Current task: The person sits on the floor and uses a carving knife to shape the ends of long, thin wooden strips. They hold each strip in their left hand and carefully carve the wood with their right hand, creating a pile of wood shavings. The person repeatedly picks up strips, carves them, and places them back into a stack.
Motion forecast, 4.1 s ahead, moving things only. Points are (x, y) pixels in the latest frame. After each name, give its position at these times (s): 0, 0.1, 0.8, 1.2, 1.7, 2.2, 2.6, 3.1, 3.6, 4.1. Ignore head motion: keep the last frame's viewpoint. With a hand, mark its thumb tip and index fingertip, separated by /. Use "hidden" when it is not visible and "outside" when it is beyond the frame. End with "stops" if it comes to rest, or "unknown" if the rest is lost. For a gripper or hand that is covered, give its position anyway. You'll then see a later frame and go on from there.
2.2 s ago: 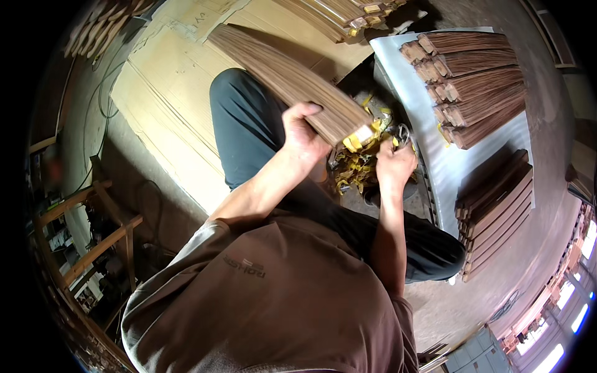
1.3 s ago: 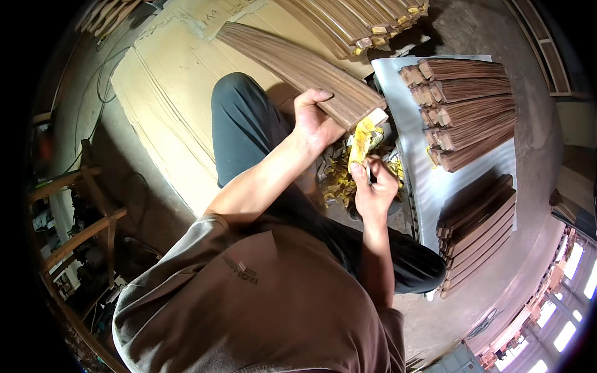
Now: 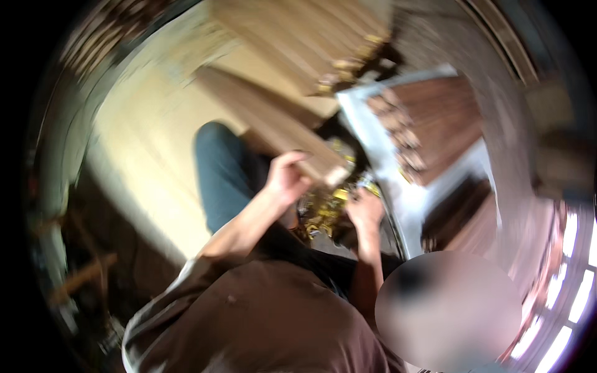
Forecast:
curved wooden strip: (271, 119) (271, 126) (333, 155) (393, 32) (424, 150) (417, 183) (441, 167) (449, 165) (458, 161) (456, 161)
curved wooden strip: hidden hidden hidden hidden hidden hidden hidden (280, 46) (275, 43) (263, 23)
metal knife with ring handle: (356, 194) (355, 195) (408, 193) (437, 183) (380, 225) (381, 223) (426, 200) (416, 195) (434, 188) (400, 171)
left hand: (302, 154)/(315, 149) (291, 158)/(310, 143) (285, 158)/(299, 117) (388, 107)/(381, 46) (445, 162)/(427, 144) (409, 188)/(408, 179) (381, 183)/(385, 177) (323, 130)/(320, 123) (311, 69)/(304, 73) (298, 57)/(297, 65)
right hand: (350, 195)/(354, 197) (352, 195)/(356, 195) (380, 198)/(398, 182) (436, 175)/(434, 168) (372, 215)/(392, 214) (380, 213)/(384, 210) (419, 190)/(423, 194) (407, 195)/(429, 186) (426, 188)/(441, 181) (396, 174)/(404, 173)

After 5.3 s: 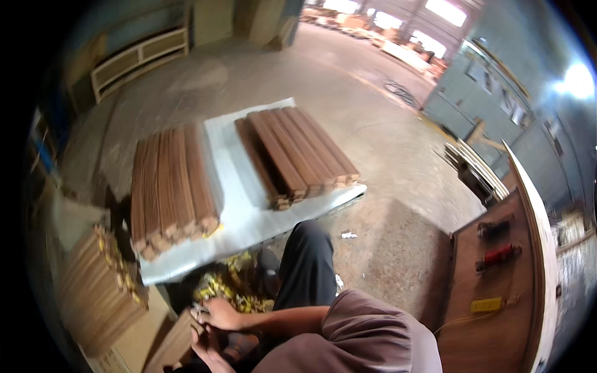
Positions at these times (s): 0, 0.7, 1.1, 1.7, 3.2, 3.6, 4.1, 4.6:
curved wooden strip: (175, 343) (164, 360) (160, 368) (161, 372) outside (150, 366) (150, 371) (147, 363)
metal knife with ring handle: (199, 312) (211, 298) (208, 301) (200, 322) (194, 303) (198, 315) (203, 289) hidden
pale stained tape strip: hidden (205, 309) (195, 320) (205, 331) (201, 326) (178, 323) hidden hidden
left hand: (190, 327)/(189, 315) (195, 324)/(195, 318) (179, 340)/(179, 331) (185, 343)/(184, 336) (178, 354)/(167, 338) (173, 339)/(163, 322) (173, 337)/(168, 323) (149, 366)/(138, 344)
right hand: (200, 314)/(204, 309) (205, 309)/(209, 310) (194, 290)/(198, 293) (193, 322)/(195, 323) (195, 315)/(195, 315) (194, 325)/(192, 325) (199, 304)/(205, 298) (176, 279)/(180, 272)

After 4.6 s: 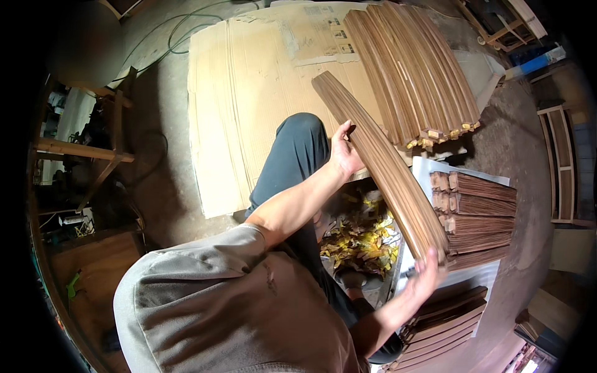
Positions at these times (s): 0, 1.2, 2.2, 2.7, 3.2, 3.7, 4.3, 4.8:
curved wooden strip: (384, 163) (409, 199) (434, 188) (432, 138) (390, 150) (378, 157) (386, 160) (378, 165)
metal knife with ring handle: hidden (437, 236) (456, 283) (461, 281) (441, 236) (418, 245) (406, 254) (435, 256)
pale stained tape strip: hidden hidden hidden (473, 200) (434, 216) (414, 231) (412, 232) (409, 237)
left hand: (348, 120)/(375, 122) (441, 159)/(436, 167) (470, 172)/(456, 145) (421, 143)/(449, 114) (377, 154)/(409, 143) (388, 198)/(425, 194) (391, 198)/(422, 192) (377, 204)/(412, 199)
right hand: (435, 247)/(435, 251) (437, 231)/(445, 224) (467, 268)/(456, 266) (472, 266)/(467, 257) (426, 220)/(442, 215) (410, 235)/(414, 234) (408, 236)/(409, 238) (426, 243)/(428, 241)

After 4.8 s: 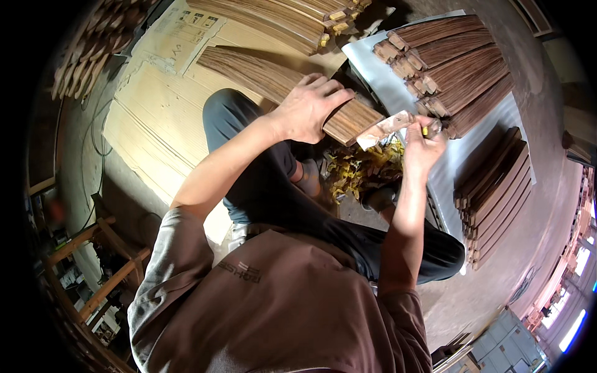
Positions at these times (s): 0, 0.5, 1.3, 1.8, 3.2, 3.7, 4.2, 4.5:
curved wooden strip: (289, 89) (292, 82) (289, 85) (290, 83) (437, 24) (445, 31) (439, 28) (439, 28)
curved wooden strip: hidden hidden hidden hidden hidden hidden (274, 5) (256, 11)
metal knife with ring handle: (429, 131) (380, 180) (374, 144) (383, 145) hidden hidden hidden hidden
pale stained tape strip: (385, 130) (371, 142) hidden hidden hidden hidden hidden hidden
yellow tape strip: hidden hidden hidden hidden hidden hidden (329, 38) (314, 45)
left hand: (323, 123)/(351, 91) (331, 116)/(360, 85) (312, 116)/(340, 113) (271, 84)/(274, 87) (420, 33)/(407, 4) (437, 39)/(427, 11) (351, 54)/(346, 48) (302, 41)/(300, 48)
right hand: (409, 123)/(409, 120) (375, 179)/(372, 175) (354, 156)/(370, 131) (351, 144)/(359, 135) (415, 171)/(418, 157) (428, 172)/(431, 164) (403, 184)/(403, 187) (395, 183)/(394, 183)

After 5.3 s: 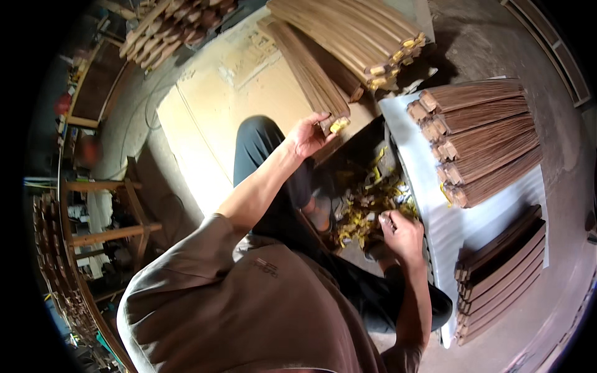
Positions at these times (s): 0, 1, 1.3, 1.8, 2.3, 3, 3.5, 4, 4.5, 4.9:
curved wooden strip: (306, 73) (282, 148) (285, 146) (298, 143) (297, 139) (286, 129) (276, 131) (273, 128) (270, 127) (317, 155)
metal knife with ring handle: (390, 222) (372, 197) (375, 207) (369, 198) (373, 212) (394, 215) (347, 197) (325, 226) (358, 198) (396, 270)
yellow tape strip: (340, 124) (348, 206) (342, 206) (348, 205) (357, 205) (397, 201) hidden hidden hidden hidden
left hand: (327, 114)/(338, 113) (334, 198)/(341, 188) (333, 198)/(340, 188) (336, 197)/(344, 187) (336, 187)/(348, 178) (321, 177)/(348, 166) (310, 177)/(335, 173) (318, 177)/(340, 168) (301, 146)/(326, 138) (304, 104)/(320, 117)
right hand: (384, 219)/(388, 218) (376, 202)/(379, 195) (355, 207)/(368, 200) (361, 197)/(371, 202) (364, 213)/(364, 213) (393, 216)/(400, 212) (342, 189)/(344, 187) (325, 216)/(331, 215) (346, 196)/(358, 186) (388, 255)/(390, 254)

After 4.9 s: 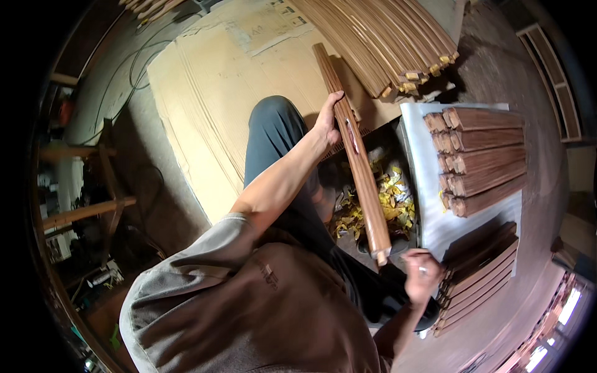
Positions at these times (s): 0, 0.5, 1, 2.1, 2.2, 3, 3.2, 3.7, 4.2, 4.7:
curved wooden strip: (354, 149) (364, 171) (370, 178) (406, 174) (404, 160) (433, 138) (392, 131) (364, 121) (340, 148) (337, 148)
metal knife with ring handle: (424, 270) (405, 197) (398, 194) (417, 234) (404, 207) (478, 272) (469, 238) (433, 207) (408, 241) (404, 238)
yellow tape strip: hidden hidden hidden hidden hidden (492, 202) (446, 203) (419, 186) (385, 214) (385, 219)
left hand: (343, 91)/(353, 107) (376, 126)/(374, 135) (388, 138)/(377, 137) (446, 122)/(434, 111) (446, 115)/(434, 99) (393, 130)/(423, 100) (362, 117)/(395, 102) (338, 113)/(361, 86) (352, 158)/(377, 158) (353, 170)/(379, 166)
right hand: (419, 257)/(419, 256) (405, 187)/(401, 182) (389, 181)/(387, 186) (405, 228)/(422, 223) (409, 213)/(415, 208) (493, 261)/(490, 244) (461, 228)/(465, 217) (413, 195)/(421, 187) (385, 225)/(397, 215) (387, 225)/(392, 222)

